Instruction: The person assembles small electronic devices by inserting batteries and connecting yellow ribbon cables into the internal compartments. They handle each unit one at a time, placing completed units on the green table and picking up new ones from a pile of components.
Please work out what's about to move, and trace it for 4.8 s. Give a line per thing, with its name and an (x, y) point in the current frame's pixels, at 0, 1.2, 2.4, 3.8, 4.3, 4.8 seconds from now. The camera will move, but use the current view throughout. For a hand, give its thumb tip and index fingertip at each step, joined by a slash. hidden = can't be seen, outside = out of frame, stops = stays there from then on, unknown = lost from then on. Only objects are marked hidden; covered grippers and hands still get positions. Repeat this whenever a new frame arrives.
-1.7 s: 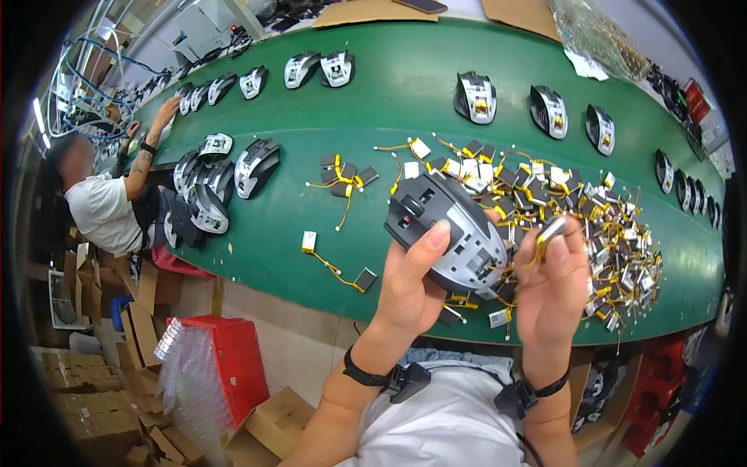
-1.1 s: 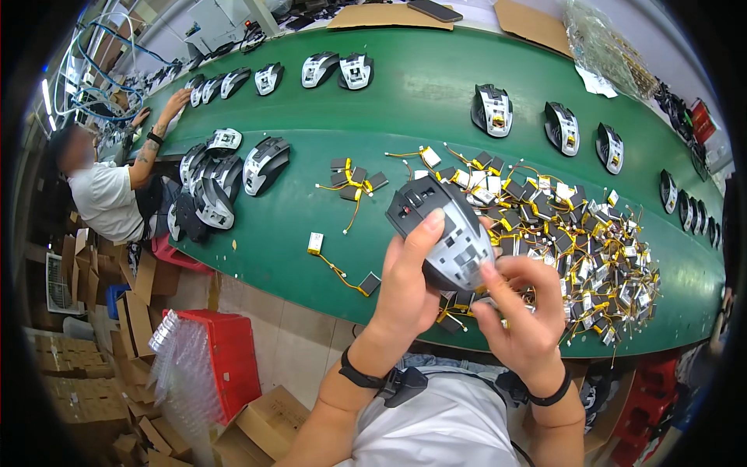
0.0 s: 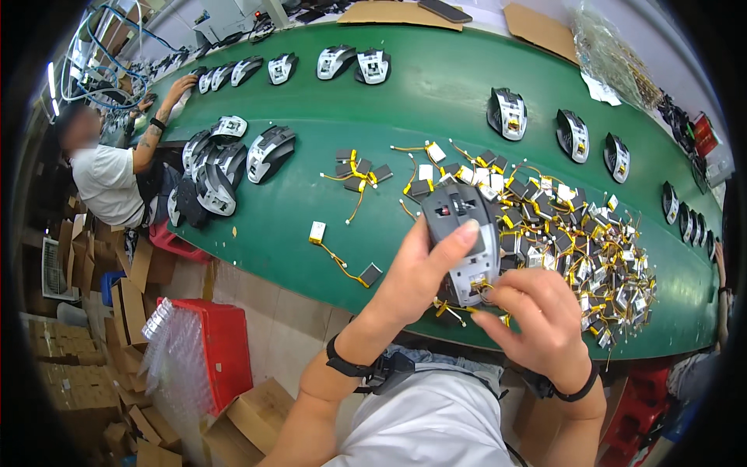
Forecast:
black and silver computer mouse: (463, 243) (465, 236) (477, 101) stops
black and silver computer mouse: (372, 67) (372, 67) (391, 64) (464, 294) (403, 265) (407, 263)
small battery with yellow wires: (480, 287) (486, 270) (478, 108) stops
left hand: (463, 224)/(477, 218) (431, 192)/(478, 200) (406, 67)/(368, 61) (421, 300)/(479, 265) (426, 286)/(456, 240) (411, 247)/(467, 241)
right hand: (488, 309)/(500, 297) (507, 309)/(502, 305) (508, 162)/(514, 161) (516, 288)/(527, 284) (488, 334)/(495, 325) (483, 318)/(487, 307)

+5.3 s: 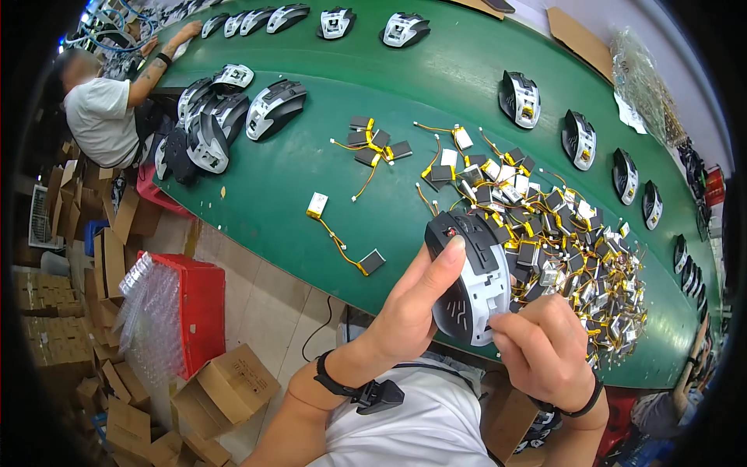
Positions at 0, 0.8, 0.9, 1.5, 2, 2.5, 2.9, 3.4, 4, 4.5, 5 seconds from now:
black and silver computer mouse: (468, 278) (469, 273) (460, 287) (454, 303) (456, 291) (457, 263) (468, 267) (463, 264) (459, 271) (466, 269) (467, 260)
small battery with yellow wires: hidden (530, 343) hidden hidden hidden (544, 306) (487, 323) (472, 332) (473, 323) (492, 307) (490, 295)
left hand: (447, 236)/(487, 233) (459, 292)/(468, 206) (462, 329)/(463, 219) (460, 366)/(459, 233) (461, 324)/(461, 226) (437, 256)/(467, 210) (435, 231)/(494, 230) (439, 230)/(491, 240) (434, 231)/(485, 241) (442, 225)/(492, 238) (446, 222)/(489, 229)
right hand: (500, 330)/(503, 319) (498, 340)/(525, 297) (490, 335)/(489, 313) (474, 326)/(478, 317) (475, 326)/(470, 313) (560, 313)/(555, 288) (489, 322)/(507, 309) (470, 352)/(485, 324) (482, 342)/(492, 323) (513, 321)/(520, 304) (513, 316)/(513, 300)

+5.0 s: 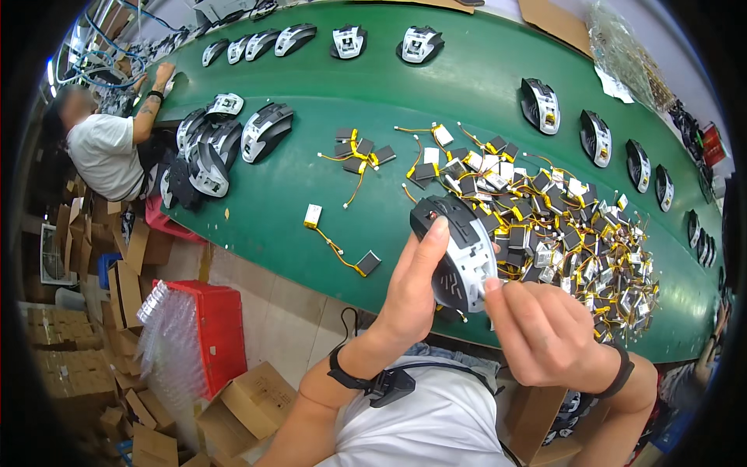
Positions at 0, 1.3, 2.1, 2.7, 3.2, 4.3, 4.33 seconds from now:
black and silver computer mouse: (455, 252) (448, 247) (444, 193) (506, 94) stops
black and silver computer mouse: (419, 44) (419, 44) (419, 44) (419, 44) outside (267, 290) (268, 290)
small battery with yellow wires: (486, 284) (483, 283) (466, 243) (511, 104) stops
left hand: (429, 218)/(474, 220) (408, 217)/(474, 217) (423, 152)/(462, 158) (501, 86)/(473, 71) (482, 35)/(438, 13) (241, 299)/(271, 255) (242, 298)/(273, 254)
right hand: (506, 301)/(501, 285) (490, 308)/(487, 290) (514, 310)/(506, 298) (563, 275)/(569, 259) (512, 239)/(515, 203) (351, 246)/(348, 240) (353, 243)/(349, 236)

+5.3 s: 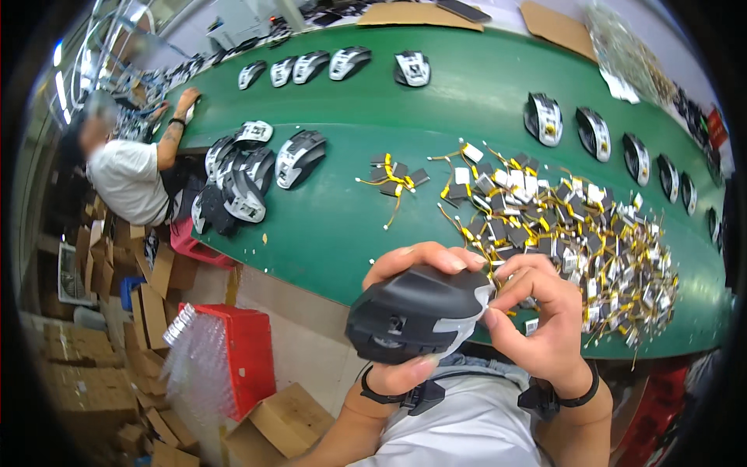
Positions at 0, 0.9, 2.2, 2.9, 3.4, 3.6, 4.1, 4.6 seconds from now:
black and silver computer mouse: (420, 313) (448, 319) (442, 269) (461, 261) (482, 268) (477, 270) (466, 264) (480, 261)
small battery with yellow wires: hidden hidden (556, 296) (516, 283) (512, 300) (505, 301) (501, 290) (515, 291)
left hand: (428, 372)/(412, 245) (467, 371)/(443, 268) (425, 301)/(436, 206) (453, 287)/(460, 201) (467, 282)/(502, 217) (458, 268)/(493, 218) (441, 257)/(474, 214) (456, 242)/(492, 213)
right hand: (490, 316)/(501, 311) (483, 311)/(497, 310) (533, 311)/(551, 274) (500, 296)/(514, 282) (498, 314)/(528, 286) (494, 320)/(517, 300) (502, 317)/(505, 299) (527, 325)/(523, 322)

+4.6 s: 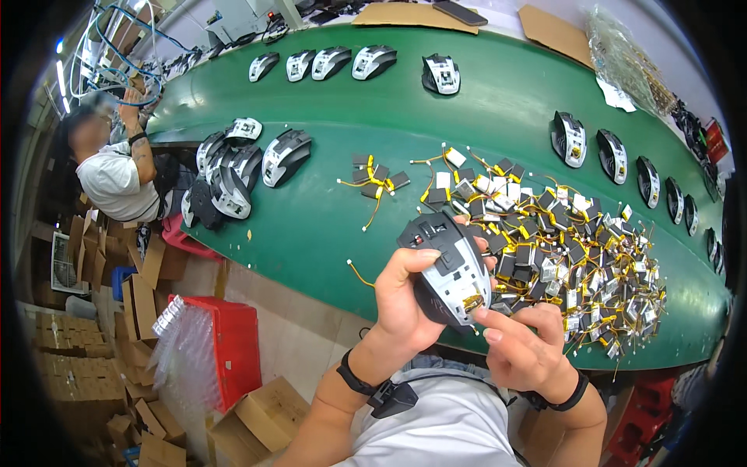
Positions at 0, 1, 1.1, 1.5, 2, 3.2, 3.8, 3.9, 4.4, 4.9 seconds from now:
black and silver computer mouse: (448, 269) (565, 156) stops
black and silver computer mouse: (441, 74) (441, 74) (463, 57) (468, 52) hidden (442, 299) (438, 277) (438, 281) (437, 279) (440, 287)
small battery with yellow wires: (473, 302) (571, 170) stops
small battery with yellow wires: hidden hidden hidden hidden (529, 276) (546, 314) hidden hidden hidden hidden
left hand: (424, 249)/(466, 221) (473, 79)/(436, 62) (465, 89)/(424, 71) (472, 84)/(429, 66) (519, 83)/(499, 67) (454, 344)/(413, 267) (462, 331)/(422, 263) (464, 330)/(423, 261) (457, 320)/(417, 255) (455, 325)/(419, 259)
right hand: (498, 334)/(491, 332) (487, 242)/(485, 232) (479, 243)/(474, 232) (502, 232)/(496, 215) (540, 265)/(537, 263) (517, 291)/(535, 299) (517, 282)/(529, 287) (516, 281)/(527, 286) (507, 280)/(517, 282) (505, 282)/(513, 283)

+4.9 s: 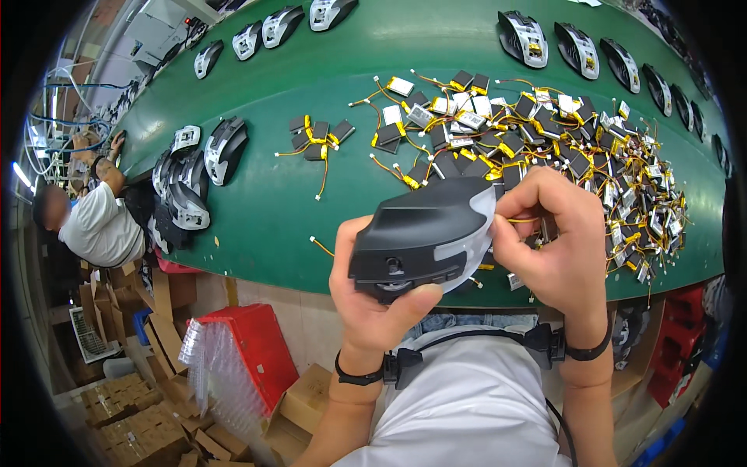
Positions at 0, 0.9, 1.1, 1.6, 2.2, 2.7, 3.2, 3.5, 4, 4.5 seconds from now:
black and silver computer mouse: (424, 239) (432, 266) (428, 256) (397, 225) (411, 226) (429, 226) (448, 230) (430, 229) (423, 229) (409, 222)
small battery with yellow wires: hidden hidden hidden (503, 286) (482, 257) (485, 267) (488, 274) (470, 271) (466, 268) (449, 252)
left hand: (436, 294)/(375, 216) (443, 320)/(390, 233) (423, 297)/(379, 214) (356, 218)/(392, 140) (385, 203)/(423, 163) (393, 192)/(448, 167) (442, 208)/(450, 173) (415, 199)/(450, 174) (403, 201)/(439, 177) (371, 191)/(422, 167)
right hand: (497, 218)/(508, 218) (496, 247)/(496, 238) (489, 253)/(498, 248) (493, 307)/(499, 253) (481, 269)/(480, 227) (481, 284)/(485, 259) (492, 280)/(497, 268) (494, 292)/(488, 280) (481, 287)/(481, 278) (478, 284)/(462, 261)

